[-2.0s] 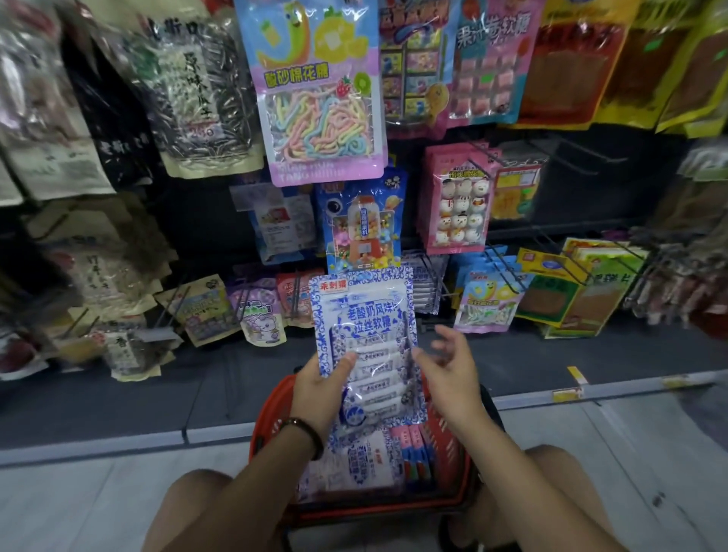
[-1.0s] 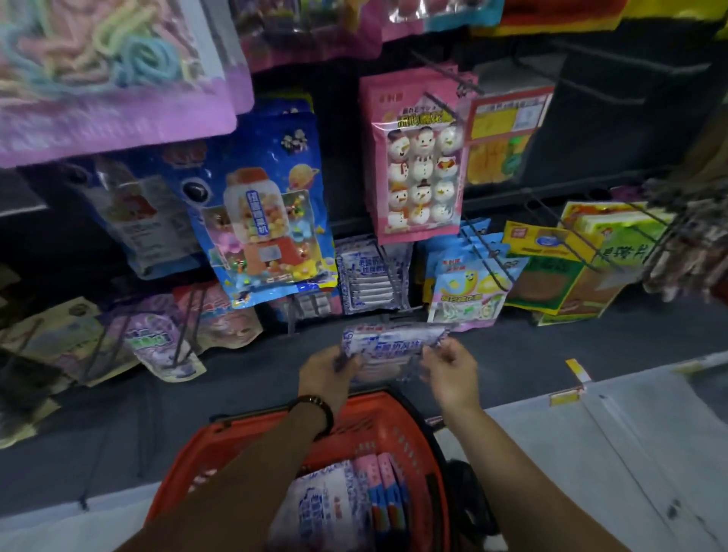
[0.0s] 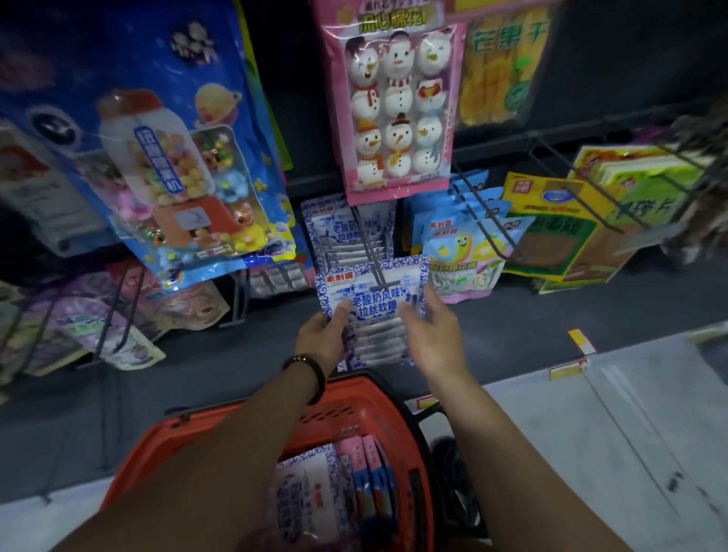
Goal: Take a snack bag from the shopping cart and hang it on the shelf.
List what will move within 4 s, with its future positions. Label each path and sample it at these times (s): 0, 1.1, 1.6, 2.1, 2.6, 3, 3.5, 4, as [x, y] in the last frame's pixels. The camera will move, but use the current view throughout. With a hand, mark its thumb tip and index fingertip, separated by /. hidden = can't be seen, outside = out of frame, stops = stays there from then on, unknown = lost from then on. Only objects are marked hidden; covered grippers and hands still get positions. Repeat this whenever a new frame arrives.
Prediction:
blue-and-white yogurt candy bag: [375, 315] [365, 268] stops
blue-and-white yogurt candy bag: [305, 501] [305, 501] [297, 507] [293, 506] [295, 471] [269, 476] [263, 477] [241, 465]
left hand: [352, 299]/[349, 321] [288, 412]/[286, 413] [234, 524]/[246, 500] [236, 515]/[238, 504] [200, 522]/[198, 447] outside/[144, 541] outside outside
right hand: [402, 298]/[427, 277] [315, 420]/[326, 430] [314, 527]/[329, 517] [310, 535]/[321, 518] [297, 497]/[284, 485] [262, 525]/[267, 485] outside outside

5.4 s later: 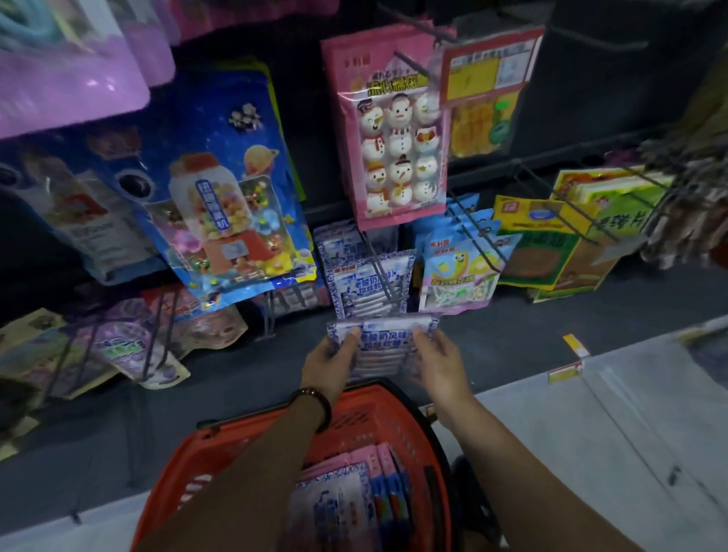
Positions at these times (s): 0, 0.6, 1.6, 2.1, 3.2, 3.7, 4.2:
blue-and-white yogurt candy bag: [382, 346] [390, 329] [379, 299] stops
blue-and-white yogurt candy bag: [330, 512] [330, 512] [330, 512] [327, 523] [338, 483] [300, 466] [308, 446]
left hand: [359, 327]/[352, 365] [361, 302]/[360, 335] [322, 403]/[321, 400] [261, 516]/[270, 509] [241, 530]/[241, 485] [190, 540]/[196, 490] outside
right hand: [411, 321]/[428, 325] [408, 314]/[432, 299] [341, 396]/[348, 405] [350, 489]/[364, 487] [328, 484]/[319, 487] [272, 454]/[293, 414] [271, 526]/[274, 483]

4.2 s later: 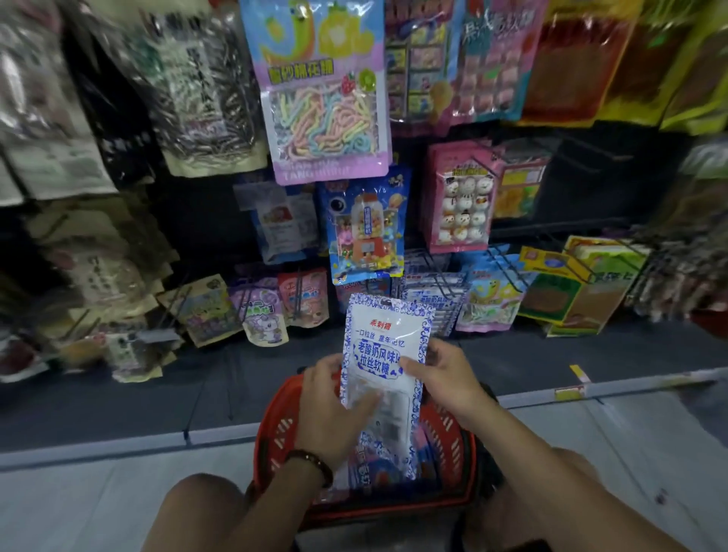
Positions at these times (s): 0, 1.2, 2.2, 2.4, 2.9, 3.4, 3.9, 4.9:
blue-and-white yogurt candy bag: [383, 381] [392, 344] [437, 331] [436, 326] [437, 328] [433, 322] [431, 318] [431, 314]
left hand: [379, 393]/[347, 359] [376, 332]/[371, 319] [428, 317]/[419, 334] [424, 314]/[420, 318] [423, 305]/[427, 316] [418, 289]/[412, 310] [419, 287]/[413, 313] [343, 410]/[332, 420]
right hand: [400, 363]/[400, 348] [426, 328]/[449, 337] [465, 303]/[478, 303] [461, 303]/[472, 296] [456, 307]/[468, 292] [448, 307]/[458, 292] [432, 333]/[432, 341] [373, 466]/[389, 472]

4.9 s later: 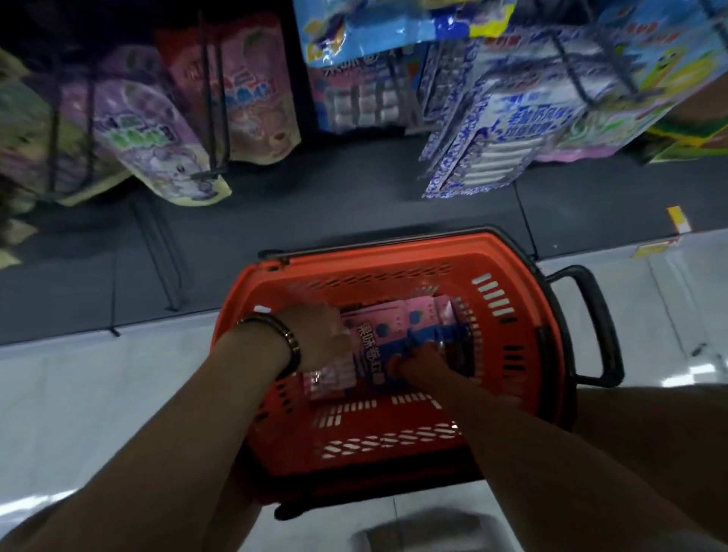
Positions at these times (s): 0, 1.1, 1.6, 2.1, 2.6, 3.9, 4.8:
pink-and-blue fruit candy bag: [358, 353] [371, 313] [401, 335] [423, 290] [427, 313] [396, 178] [388, 136]
left hand: [353, 334]/[334, 344] [337, 343]/[344, 328] [376, 428]/[368, 412] [477, 490]/[481, 473] [400, 419]/[412, 373] [340, 141]/[365, 167] [352, 122]/[351, 128]
right hand: [390, 365]/[408, 363] [456, 335]/[447, 329] [554, 413]/[529, 386] [516, 503]/[485, 506] [623, 310]/[594, 317] [467, 127]/[455, 145] [446, 135]/[441, 155]

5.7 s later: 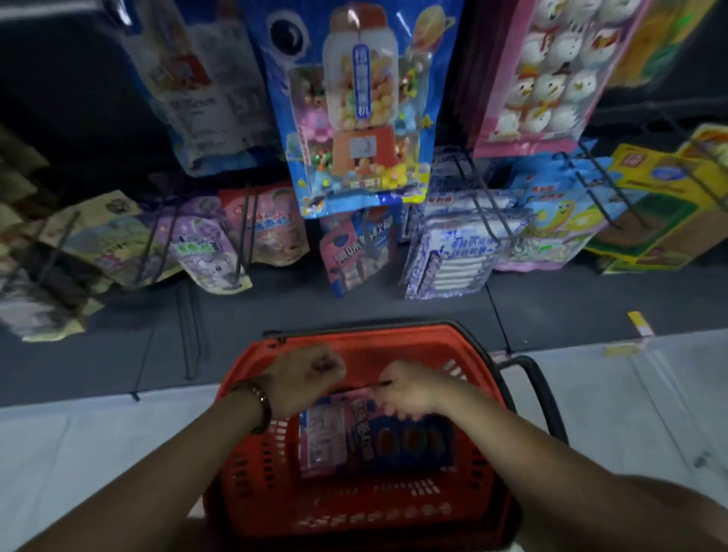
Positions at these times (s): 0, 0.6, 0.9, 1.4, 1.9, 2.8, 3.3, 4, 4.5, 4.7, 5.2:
pink-and-blue fruit candy bag: [350, 434] [352, 431] [347, 432] [358, 409] [353, 369] [358, 357] [366, 360] [369, 311] [377, 292] [371, 293] [368, 282]
left hand: [337, 373]/[339, 378] [339, 428]/[337, 420] [338, 414]/[329, 412] [325, 423]/[327, 385] [298, 370]/[310, 354] [386, 451]/[348, 369] [316, 393]/[325, 372] [329, 345]/[322, 338] [354, 293]/[343, 301] [333, 272]/[343, 277] [334, 253]/[341, 263]
right hand: [368, 388]/[378, 407] [388, 444]/[398, 447] [375, 453]/[386, 448] [375, 409]/[375, 415] [408, 343]/[404, 335] [362, 407]/[357, 405] [401, 367]/[398, 358] [401, 320]/[407, 322] [407, 282]/[404, 283] [406, 272]/[410, 273] [407, 249]/[410, 259]

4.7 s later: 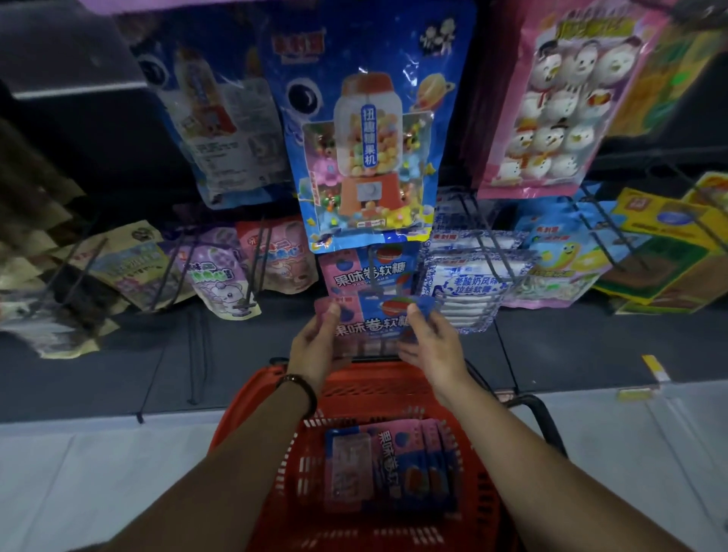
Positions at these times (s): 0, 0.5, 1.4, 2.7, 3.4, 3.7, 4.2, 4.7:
pink-and-blue fruit candy bag: [375, 327] [372, 315] [371, 290] stops
pink-and-blue fruit candy bag: [378, 467] [378, 467] [378, 467] [369, 467] [366, 450] [361, 431] [365, 433] [372, 375]
left hand: [338, 306]/[348, 310] [339, 288]/[346, 296] [336, 264]/[353, 279] [342, 448]/[337, 437] [319, 447]/[315, 416] [299, 432]/[310, 415] [306, 416]/[309, 412] [384, 468]/[360, 408]
right hand: [409, 308]/[414, 309] [410, 285]/[415, 294] [399, 301]/[404, 318] [401, 483]/[410, 488] [372, 446]/[370, 443] [369, 414]/[370, 420] [396, 419]/[390, 413] [360, 421]/[357, 402]

